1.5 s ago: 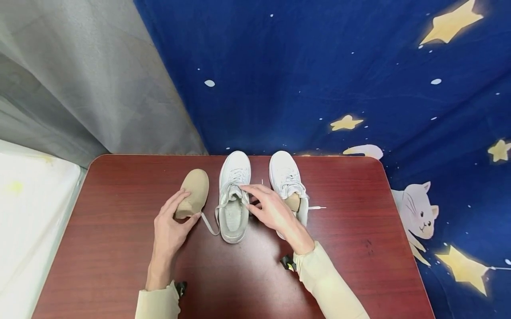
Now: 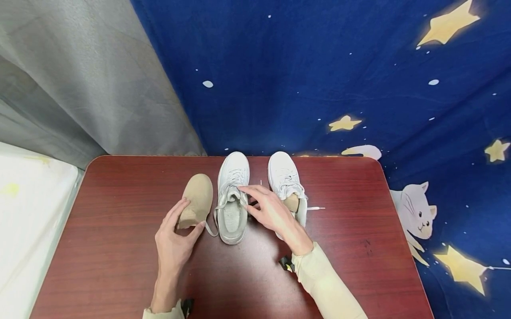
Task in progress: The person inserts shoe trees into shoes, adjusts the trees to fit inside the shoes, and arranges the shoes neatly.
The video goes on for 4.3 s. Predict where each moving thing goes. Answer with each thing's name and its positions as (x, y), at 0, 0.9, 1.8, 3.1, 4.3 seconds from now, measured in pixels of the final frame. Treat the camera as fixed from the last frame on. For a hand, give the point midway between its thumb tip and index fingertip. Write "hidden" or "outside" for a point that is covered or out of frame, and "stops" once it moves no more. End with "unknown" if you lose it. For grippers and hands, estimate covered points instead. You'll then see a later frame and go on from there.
beige shoe tree: (196, 200) (198, 209) (201, 215) (216, 223) (226, 228)
left hand: (190, 213) (193, 220) (196, 227) (212, 237) (221, 242)

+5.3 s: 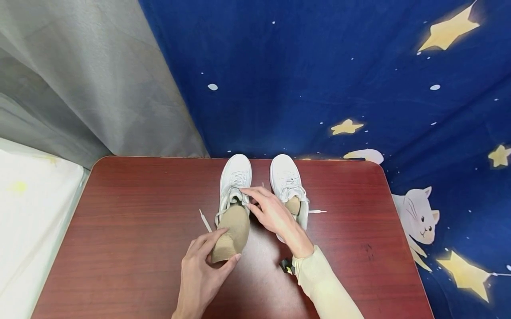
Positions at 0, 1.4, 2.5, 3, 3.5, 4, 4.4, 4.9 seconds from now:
beige shoe tree: (232, 231) (236, 226) (235, 223) (235, 223) (235, 220) stops
left hand: (228, 243) (231, 237) (226, 230) (226, 233) (227, 228) (229, 228) stops

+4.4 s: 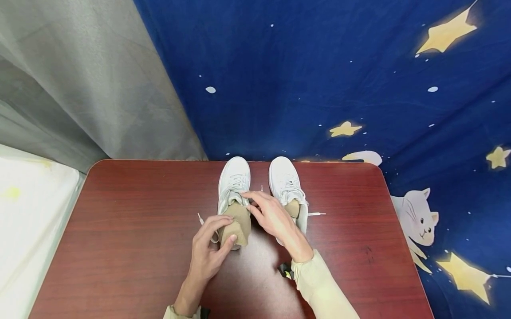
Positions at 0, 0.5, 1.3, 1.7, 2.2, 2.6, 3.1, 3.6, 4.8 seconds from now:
left hand: (229, 228) (229, 228) (228, 224) (228, 223) (227, 218) (227, 219) (226, 217) stops

